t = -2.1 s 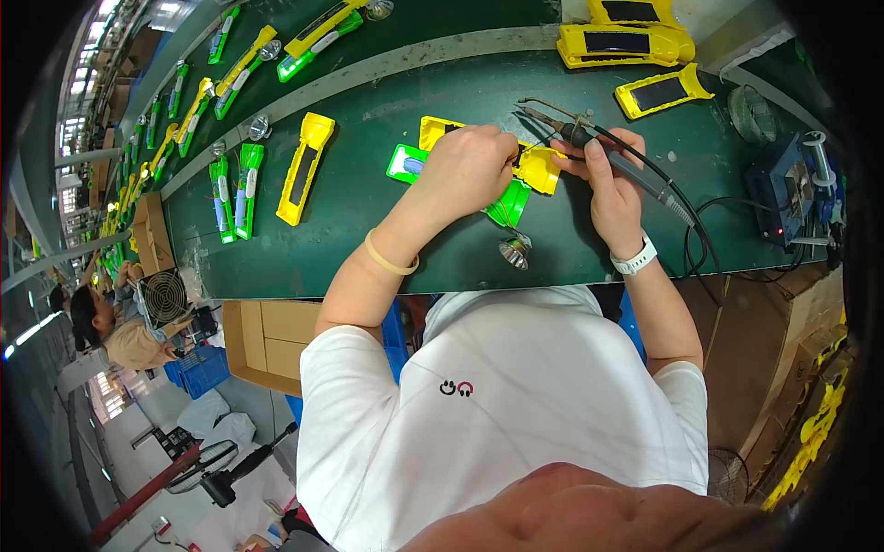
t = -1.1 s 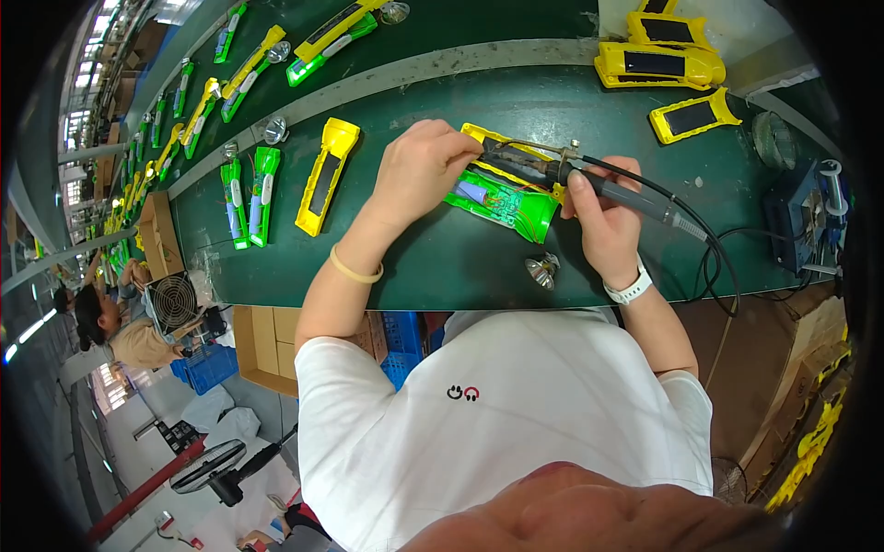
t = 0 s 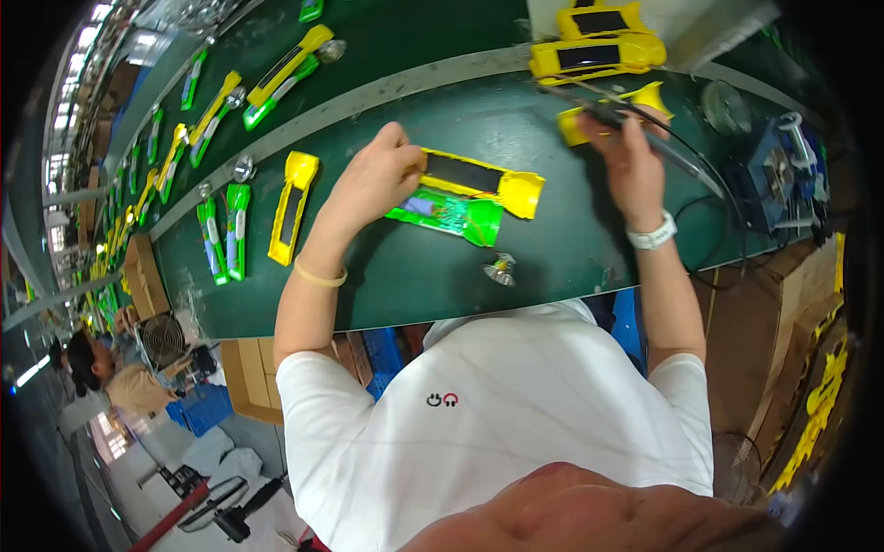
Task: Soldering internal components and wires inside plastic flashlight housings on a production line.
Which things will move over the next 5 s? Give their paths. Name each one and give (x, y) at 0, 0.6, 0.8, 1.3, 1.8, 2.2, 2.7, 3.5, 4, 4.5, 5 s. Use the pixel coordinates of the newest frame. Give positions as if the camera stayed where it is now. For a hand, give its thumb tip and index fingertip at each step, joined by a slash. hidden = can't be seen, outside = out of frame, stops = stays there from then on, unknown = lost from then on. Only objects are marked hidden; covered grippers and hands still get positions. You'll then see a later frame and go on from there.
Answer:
soldering iron: (646, 135) (656, 188) (662, 207) (660, 205) (650, 200) (622, 156) (640, 230) (614, 226) (625, 223) stops
yellow flashlight housing half: (472, 178) (476, 197) (477, 236) (394, 18) stops
green housing half with battery and reflector: (445, 214) (445, 214) (469, 258) (382, 45) stops
yellow flashlight housing half: (613, 113) (541, 151) (541, 157) (553, 147) (543, 155) (503, 159) (511, 159) stops
green housing half with battery and reflector: hidden hidden outside outside outside (499, 201) (512, 190) stops
left hand: (413, 172)/(417, 169) (421, 178)/(426, 158) (423, 243)/(421, 214) (376, 1)/outside (322, 31)/(304, 30) (444, 212)/(436, 200) (500, 216)/(505, 210) (493, 203)/(492, 197) (496, 199)/(496, 194) (494, 200)/(486, 190) (497, 207)/(504, 198)
right hand: (641, 122)/(642, 110) (652, 181)/(646, 160) (653, 193)/(647, 172) (654, 196)/(644, 177) (647, 199)/(637, 179) (621, 148)/(607, 137) (619, 222)/(629, 210) (586, 224)/(602, 211) (602, 221)/(616, 207) (614, 219)/(622, 206) (613, 219)/(623, 208)

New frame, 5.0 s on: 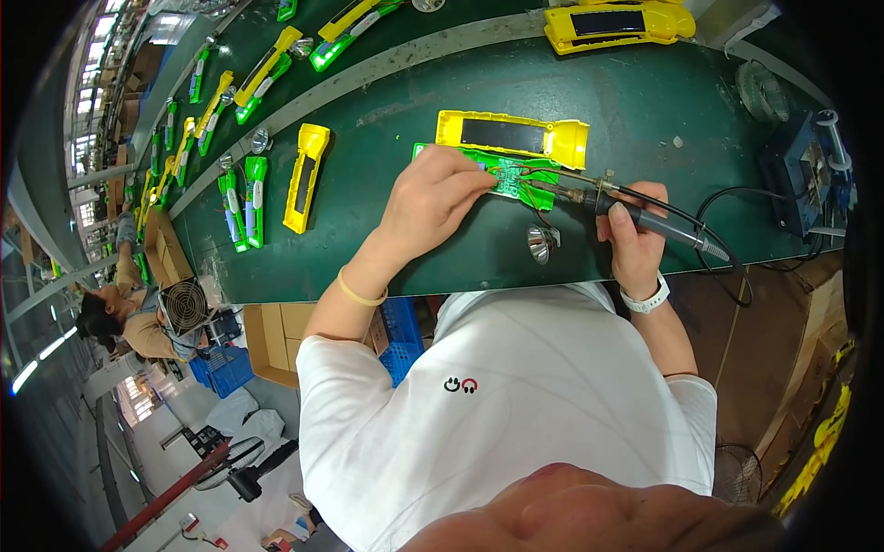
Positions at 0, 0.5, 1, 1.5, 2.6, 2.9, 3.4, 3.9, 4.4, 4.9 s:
soldering iron: (633, 213) (629, 215) (666, 209) (690, 163) (665, 199) (654, 197) (671, 195) (662, 147) (670, 164) (650, 164)
yellow flashlight housing half: (511, 137) (511, 137) (511, 137) (511, 137) (511, 137) (511, 137) (511, 137) (542, 134) (549, 149) (551, 141)
left hand: (482, 191)/(488, 181) (483, 196)/(498, 188) (486, 193)/(502, 184) (549, 178)/(545, 164) (530, 155)/(528, 153) (532, 155)/(530, 153) (533, 153)/(533, 148) (555, 152)/(552, 150) (543, 171)/(534, 159) (500, 126)/(501, 121)
right hand: (611, 210)/(626, 196) (600, 208)/(617, 197) (659, 202)/(662, 191) (679, 150)/(678, 135) (640, 189)/(656, 182) (622, 189)/(639, 181) (648, 185)/(662, 176) (639, 137)/(647, 128) (645, 149)/(652, 143) (624, 151)/(639, 142)

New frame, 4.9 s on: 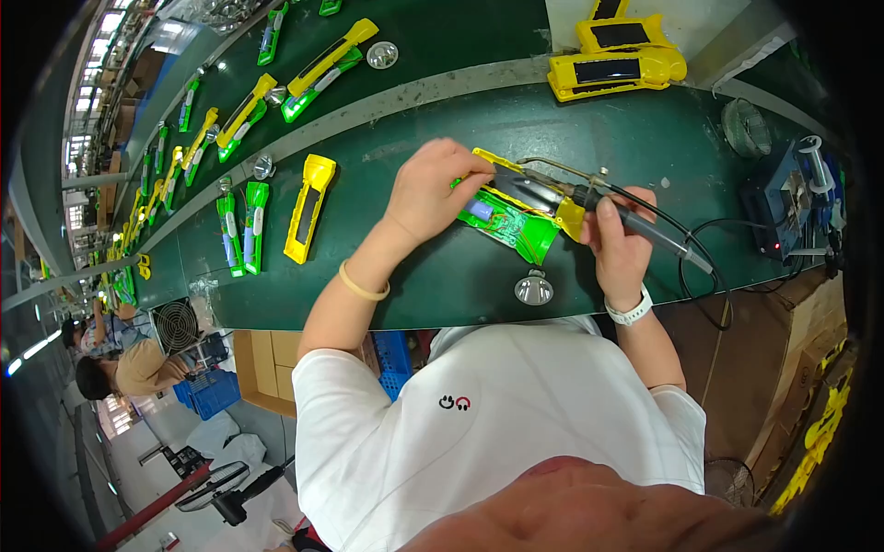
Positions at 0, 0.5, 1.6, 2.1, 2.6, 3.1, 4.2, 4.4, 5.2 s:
soldering iron: (624, 217) (587, 212) (732, 150) (683, 191) (682, 227) (664, 217) (666, 226) (647, 230) (627, 229)
yellow flashlight housing half: (529, 192) (520, 185) (539, 194) (554, 199) (513, 196) (407, 32) stops
green housing half with battery and reflector: (504, 224) (504, 224) (504, 224) (504, 224) (504, 219) (398, 50) stops
yellow flashlight housing half: (616, 70) (616, 70) (586, 110) (591, 149) (586, 171) (574, 178) (511, 163) stops
yellow flashlight housing half: (620, 34) (620, 34) (635, 59) (641, 65) stops
green housing half with battery and reflector: outside outside outside outside outside outside (517, 208) (537, 193) (537, 193)
left hand: (480, 181)/(482, 175) (479, 181)/(482, 175) (539, 102)/(537, 81) (517, 170)/(521, 160) (462, 208)/(452, 173) outside (510, 215)/(515, 195) (510, 215)/(515, 206) (505, 213)/(509, 204)
right hand: (599, 205)/(614, 195) (559, 208)/(577, 198) (734, 138)/(728, 117) (686, 187)/(675, 159) (686, 222)/(675, 197) (675, 240)/(664, 208) (659, 218)/(658, 200) (634, 223)/(640, 213) (594, 226)/(609, 216)

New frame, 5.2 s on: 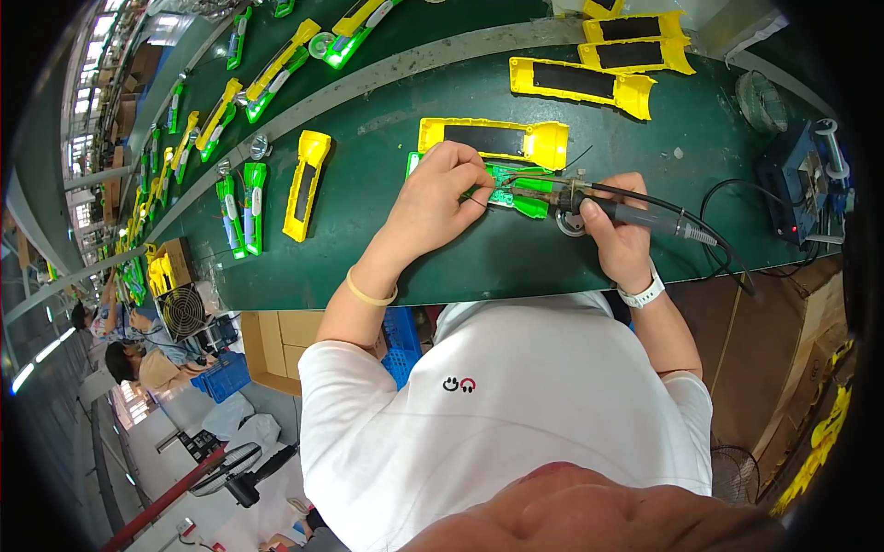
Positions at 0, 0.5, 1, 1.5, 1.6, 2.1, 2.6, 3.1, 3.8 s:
soldering iron: (619, 213) (636, 213) (632, 214) (624, 216) (622, 214) (654, 155) (649, 141) (650, 173) (670, 154)
yellow flashlight housing half: (493, 141) (493, 141) (493, 141) (493, 141) (493, 141) (503, 134) (517, 133) stops
left hand: (483, 195)/(486, 185) (470, 187)/(468, 168) (476, 201)/(489, 186) (481, 202)/(493, 193) (480, 202)/(492, 193) (514, 202)/(521, 171) (520, 153)/(520, 146) (521, 152)/(525, 145) (521, 144)/(523, 141)
right hand: (582, 208)/(599, 197) (608, 207)/(622, 192) (609, 208)/(622, 196) (594, 211)/(610, 200) (592, 210)/(606, 198) (668, 154)/(637, 122) (644, 125)/(627, 107) (620, 164)/(636, 158) (654, 144)/(660, 134)

